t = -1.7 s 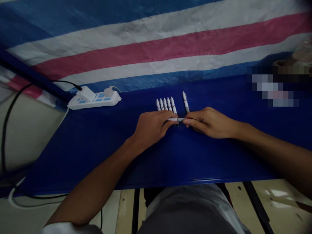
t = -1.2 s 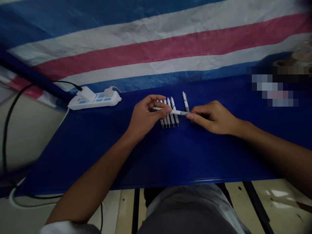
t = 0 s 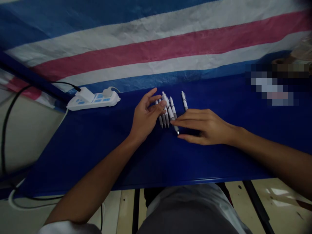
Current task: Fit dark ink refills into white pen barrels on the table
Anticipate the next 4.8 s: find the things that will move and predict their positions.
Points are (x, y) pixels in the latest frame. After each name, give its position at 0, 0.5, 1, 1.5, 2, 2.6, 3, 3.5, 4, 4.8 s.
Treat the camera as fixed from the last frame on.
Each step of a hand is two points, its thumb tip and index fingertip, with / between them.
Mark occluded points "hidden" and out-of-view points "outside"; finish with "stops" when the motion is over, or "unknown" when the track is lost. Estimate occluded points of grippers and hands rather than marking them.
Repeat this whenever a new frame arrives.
white pen with grey grip: (171, 113) (178, 111) stops
white pen with grey grip: (186, 105) (186, 105) (186, 105) (186, 104) (177, 114) (176, 120) (174, 119) (173, 118) (172, 117) (165, 114)
grey pen tip section: hidden hidden hidden hidden hidden hidden hidden (183, 116) (183, 116) (192, 99)
left hand: (166, 101)/(159, 90) (162, 104)/(164, 102) (164, 104)/(166, 105) (164, 105)/(167, 107) (175, 115)/(176, 109) (173, 120)/(175, 122) (176, 121)/(175, 118) (174, 119)/(173, 118) (172, 118)/(173, 119) (166, 114)/(170, 115)
right hand: (180, 137)/(169, 125) (182, 127)/(175, 119) (182, 123)/(177, 114) (192, 112)/(188, 110) (189, 119)/(188, 115) (182, 124)/(187, 124) (183, 119)/(179, 118) (183, 120)/(177, 114) (184, 120)/(176, 119) (193, 98)/(188, 100)

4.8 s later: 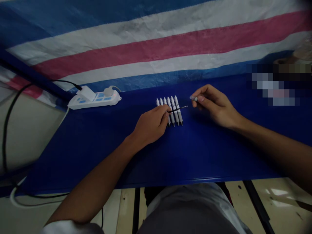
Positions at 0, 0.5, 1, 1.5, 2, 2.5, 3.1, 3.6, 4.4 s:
white pen with grey grip: (167, 112) (171, 115) (163, 110) (162, 108) (171, 112) (174, 115) (175, 115) (175, 115) (176, 118)
grey pen tip section: (194, 98) (200, 109) (208, 100) (209, 99) (202, 107) (195, 114) (186, 114) hidden hidden
dark ink refill: (178, 109) (179, 113) (181, 104) (182, 103) (181, 111) (179, 115) hidden hidden hidden
left hand: (167, 113)/(171, 114) (171, 116)/(175, 115) (165, 111)/(165, 108) (163, 109)/(165, 107) (171, 113)/(177, 111) (174, 117)/(180, 113) (177, 118)/(179, 116) (175, 117)/(178, 114) (176, 119)/(178, 118)
right hand: (195, 97)/(190, 99) (184, 113)/(182, 114) (189, 101)/(192, 105) (191, 99)/(193, 104) (189, 106)/(188, 112) (184, 116)/(180, 116) (182, 118)/(181, 116) (185, 116)/(178, 110) (183, 118)/(177, 113)

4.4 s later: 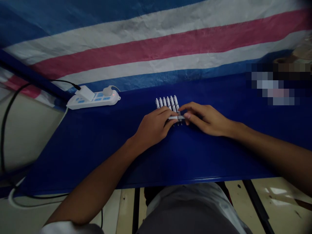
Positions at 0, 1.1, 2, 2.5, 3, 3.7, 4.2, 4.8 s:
white pen with grey grip: (175, 118) (166, 111) (179, 104) (184, 108) stops
left hand: (175, 118)/(177, 118) (165, 98)/(157, 88) (162, 102)/(159, 90) (153, 114)/(163, 96) (156, 114)/(165, 101) (160, 112)/(167, 104) (161, 113)/(167, 107) (159, 115)/(167, 109)
right hand: (183, 118)/(177, 113) (182, 126)/(174, 107) (184, 124)/(176, 113) (187, 123)/(180, 115) (181, 126)/(175, 112) (183, 125)/(175, 113) (183, 129)/(175, 116) (186, 115)/(178, 108)

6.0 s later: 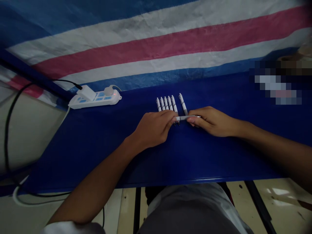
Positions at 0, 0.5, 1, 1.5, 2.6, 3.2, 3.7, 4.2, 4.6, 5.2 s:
white pen with grey grip: (177, 119) (178, 123) (176, 118) (175, 116) (174, 116) (169, 114) (167, 114) (167, 114) (161, 108) (168, 114)
grey pen tip section: hidden hidden hidden (183, 114) (182, 114) (196, 100) (205, 97) (205, 105) (213, 93) (202, 106)
dark ink refill: hidden hidden hidden hidden hidden (178, 110) (177, 110) (181, 109) (186, 100) (183, 111)
left hand: (176, 119)/(175, 123) (178, 119)/(175, 128) (178, 117)/(174, 124) (176, 117)/(172, 123) (176, 115)/(174, 124) (172, 112)/(173, 120) (174, 112)/(174, 117) (175, 115)/(176, 109) (166, 109)/(164, 108) (174, 115)/(177, 113)
right hand: (186, 120)/(192, 128) (188, 126)/(189, 126) (189, 119)/(188, 120) (188, 117)/(185, 116) (189, 117)/(183, 117) (200, 96)/(198, 98) (195, 104)/(191, 103) (189, 108)/(190, 110) (194, 97)/(198, 100) (189, 111)/(185, 111)

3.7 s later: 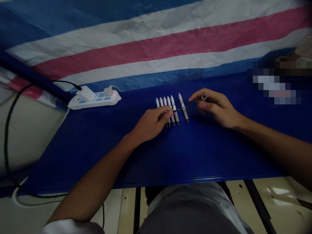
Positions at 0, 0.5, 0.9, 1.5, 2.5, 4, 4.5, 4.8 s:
white pen with grey grip: (166, 114) (166, 114) (160, 109) (167, 114) (169, 116) (175, 119) stops
grey pen tip section: (204, 98) (204, 105) (211, 93) (200, 106) (191, 115) hidden hidden hidden
dark ink refill: (176, 110) (180, 109) (184, 100) (182, 111) (178, 116) hidden hidden hidden
left hand: (173, 112)/(173, 117) (174, 115)/(175, 109) (165, 109)/(163, 108) (173, 115)/(176, 113) (175, 117)/(178, 117) (178, 122)/(180, 120) stops
right hand: (193, 104)/(190, 103) (188, 108)/(189, 110) (193, 97)/(196, 100) (187, 111)/(183, 111) (186, 119)/(177, 113) (183, 119)/(182, 119) (185, 117)/(178, 108) (185, 118)/(178, 111)

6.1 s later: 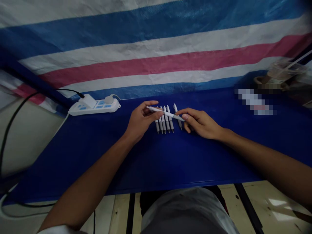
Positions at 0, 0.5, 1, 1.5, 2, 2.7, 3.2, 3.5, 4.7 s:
white pen with grey grip: (167, 114) (159, 117) (170, 115) (175, 116) stops
left hand: (163, 112)/(158, 104) (156, 107)/(152, 97) (163, 110)/(157, 100) (161, 111)/(159, 114) (161, 112)/(159, 115) (162, 113)/(160, 116) (164, 116)/(162, 118) stops
right hand: (181, 116)/(173, 118) (180, 124)/(173, 117) (175, 135)/(167, 125) (176, 130)/(171, 123) (176, 135)/(170, 120) (176, 135)/(171, 116) (176, 134)/(170, 117) (176, 133)/(170, 118) (171, 138)/(166, 122)

